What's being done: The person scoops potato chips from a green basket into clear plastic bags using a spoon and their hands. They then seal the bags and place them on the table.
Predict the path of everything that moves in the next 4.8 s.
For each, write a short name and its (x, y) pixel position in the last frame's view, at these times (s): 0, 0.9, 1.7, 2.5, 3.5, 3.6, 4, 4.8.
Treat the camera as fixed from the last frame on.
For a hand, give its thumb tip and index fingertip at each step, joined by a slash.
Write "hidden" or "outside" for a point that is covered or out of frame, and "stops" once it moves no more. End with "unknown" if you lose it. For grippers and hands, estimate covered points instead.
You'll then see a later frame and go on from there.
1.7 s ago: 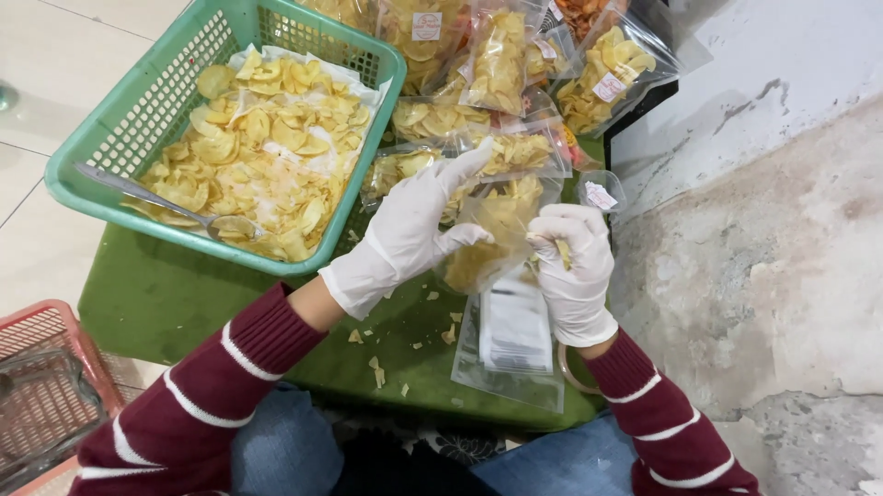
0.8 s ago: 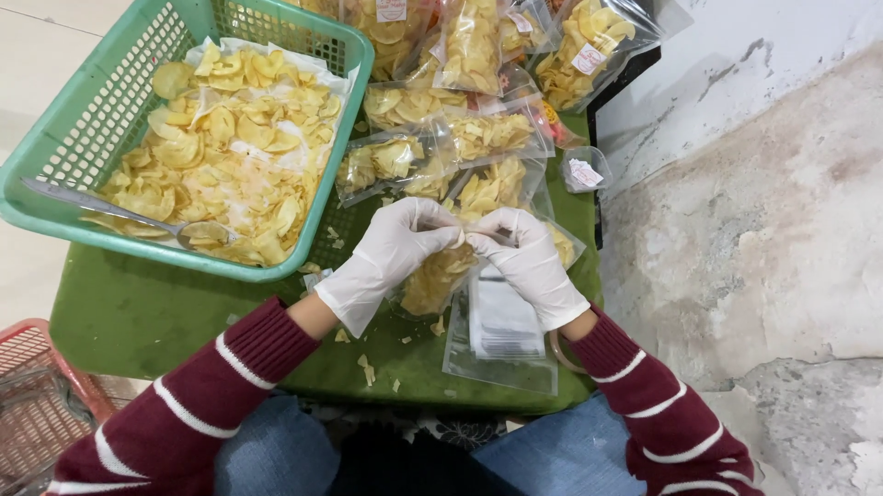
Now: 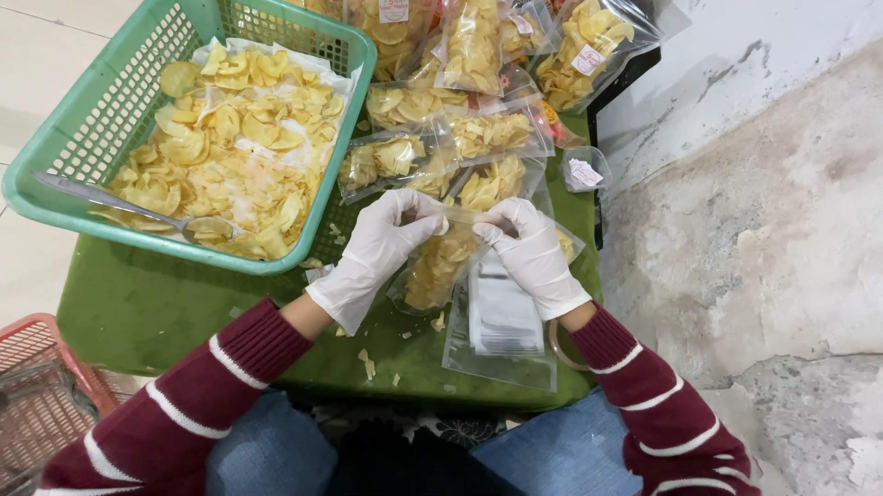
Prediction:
clear zip bag filled with potato chips: (439, 260) (439, 275) (440, 269) (432, 267) (484, 150) (482, 135) (486, 86) (493, 93)
left hand: (440, 222)/(437, 211) (488, 250)/(481, 188) (457, 230)/(462, 222) (444, 218)/(439, 213) (494, 136)/(468, 133) (495, 145)/(456, 123) (482, 112)/(455, 98) (406, 110)/(404, 105)
right hand: (474, 228)/(483, 223) (459, 245)/(466, 231) (457, 242)/(466, 232) (468, 218)/(473, 216) (498, 174)/(488, 185) (489, 184)/(482, 197) (495, 194)/(486, 191) (514, 232)/(525, 219)

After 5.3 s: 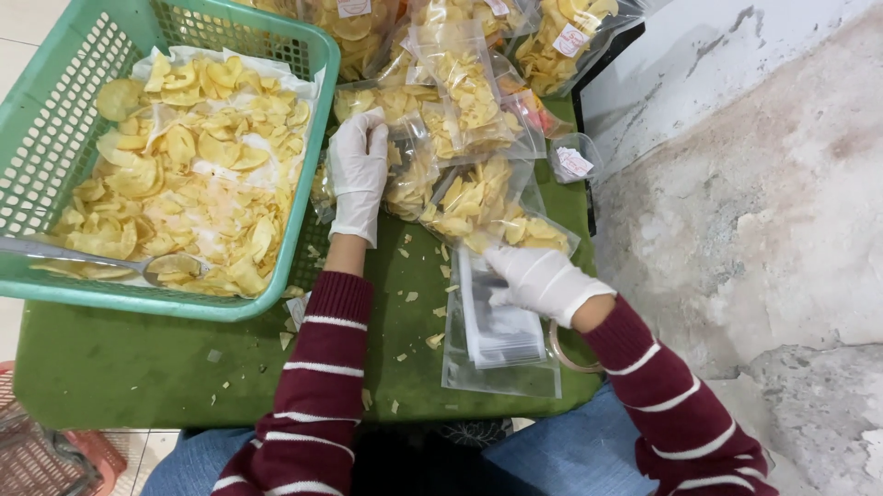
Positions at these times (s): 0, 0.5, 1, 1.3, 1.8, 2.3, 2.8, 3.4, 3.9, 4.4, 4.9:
left hand: (384, 125)/(384, 123) (389, 103)/(384, 93) (412, 42)/(389, 27) (254, 132)/(237, 120) (253, 145)/(226, 122) (427, 195)/(414, 159) (441, 288)/(441, 261) (450, 319)/(465, 289) (624, 403)/(613, 406) (612, 406)/(605, 416) (492, 332)/(500, 320)
right hand: (488, 308)/(488, 270) (477, 295)/(484, 271) (499, 336)/(465, 258) (500, 347)/(469, 275) (484, 365)/(453, 290) (500, 360)/(462, 314) (480, 350)/(450, 310) (531, 304)/(545, 307) (498, 308)/(524, 307) (508, 320)/(532, 308) (510, 311)/(529, 306)

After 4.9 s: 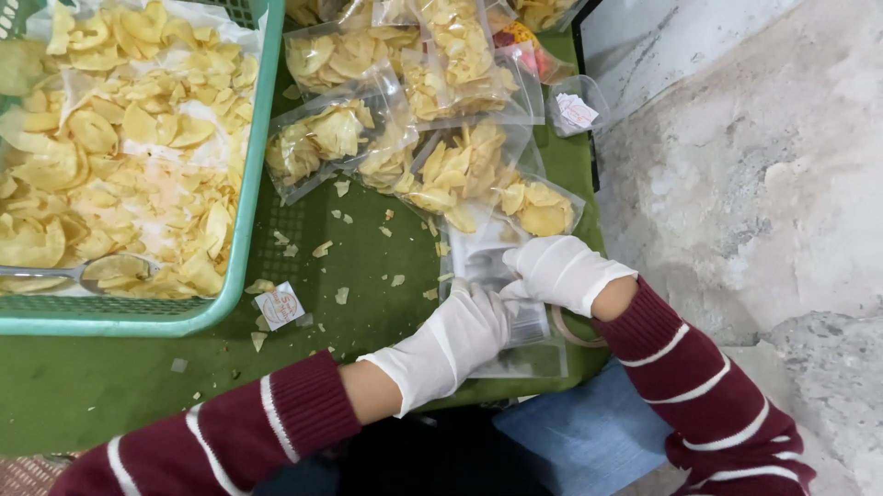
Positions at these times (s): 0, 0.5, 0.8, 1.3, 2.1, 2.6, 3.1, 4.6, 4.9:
empty clear zip bag: (494, 282) (498, 283) (498, 285) (492, 252) (481, 179) (483, 181) (466, 168) (467, 182) (466, 183)
left hand: (488, 315)/(495, 301) (485, 320)/(480, 312) (482, 308)/(470, 301) (510, 250)/(497, 219) (545, 276)/(526, 179) (523, 264)/(506, 180) (502, 240)/(502, 222) (495, 246)/(496, 179) (511, 256)/(504, 177)
right hand: (506, 291)/(527, 284) (506, 267)/(519, 259) (504, 296)/(499, 286) (503, 252)/(516, 240) (535, 231)/(514, 183) (517, 236)/(488, 191) (480, 278)/(525, 136) (495, 223)/(493, 169) (495, 223)/(488, 170)

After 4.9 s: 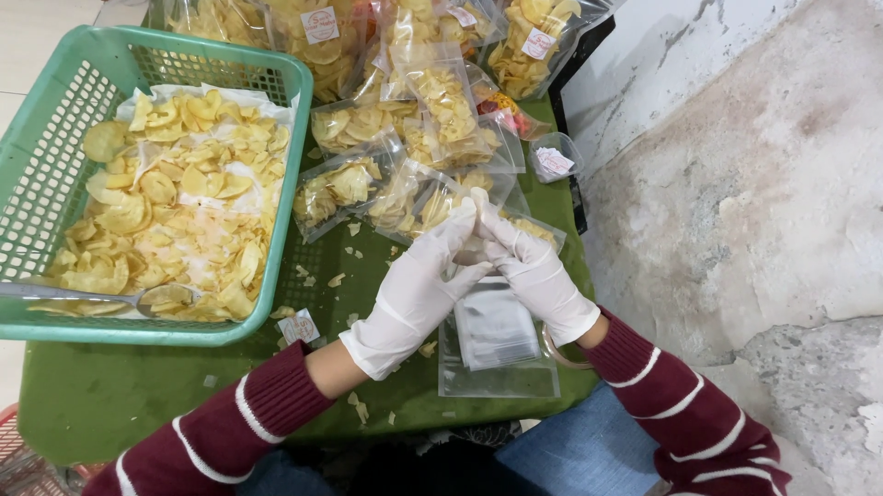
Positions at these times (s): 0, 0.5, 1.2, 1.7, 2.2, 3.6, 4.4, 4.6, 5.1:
empty clear zip bag: (453, 214) (452, 213) (454, 239) (451, 220) (453, 212) (451, 205) (445, 222) (452, 211) (466, 211)
left hand: (490, 269)/(482, 207) (471, 260)/(472, 212) (459, 262)/(455, 255) (467, 242)/(465, 242) (482, 242)/(474, 240) (463, 260)/(463, 260) (468, 275)/(452, 270) (472, 274)/(455, 277) (464, 271)/(450, 271)
right hand: (476, 243)/(469, 203) (468, 246)/(470, 197) (453, 265)/(470, 206) (459, 259)/(484, 175) (459, 262)/(495, 170) (444, 278)/(495, 178) (483, 272)/(471, 249) (479, 272)/(484, 273) (483, 259)/(487, 267)

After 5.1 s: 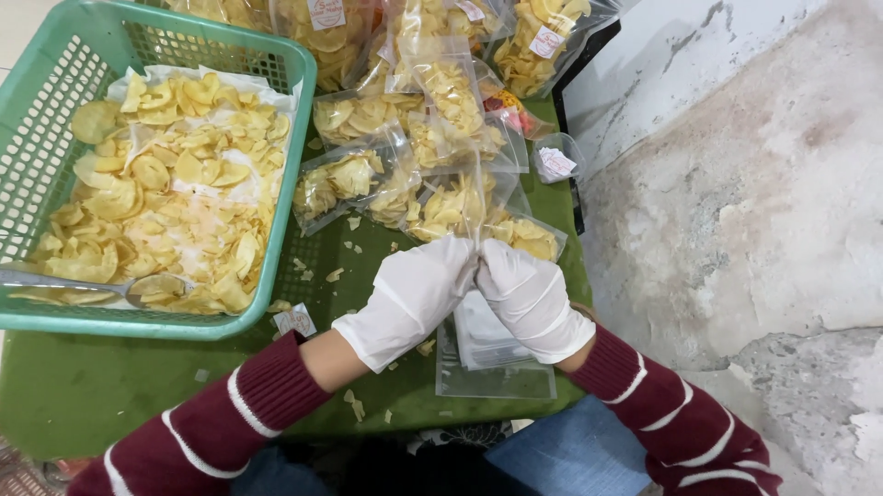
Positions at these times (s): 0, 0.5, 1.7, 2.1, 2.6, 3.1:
empty clear zip bag: (473, 209) (469, 200) (451, 191) (455, 214) (456, 222) (453, 226)
left hand: (470, 271)/(455, 270) (468, 267)/(449, 276) (466, 277)/(440, 282) (469, 276)/(441, 282) (446, 265)/(437, 258) (461, 276)/(458, 275)
right hand: (487, 259)/(492, 267) (485, 261)/(495, 275) (427, 282)/(478, 225) (431, 306)/(471, 262) (425, 311)/(459, 270) (431, 328)/(490, 228)

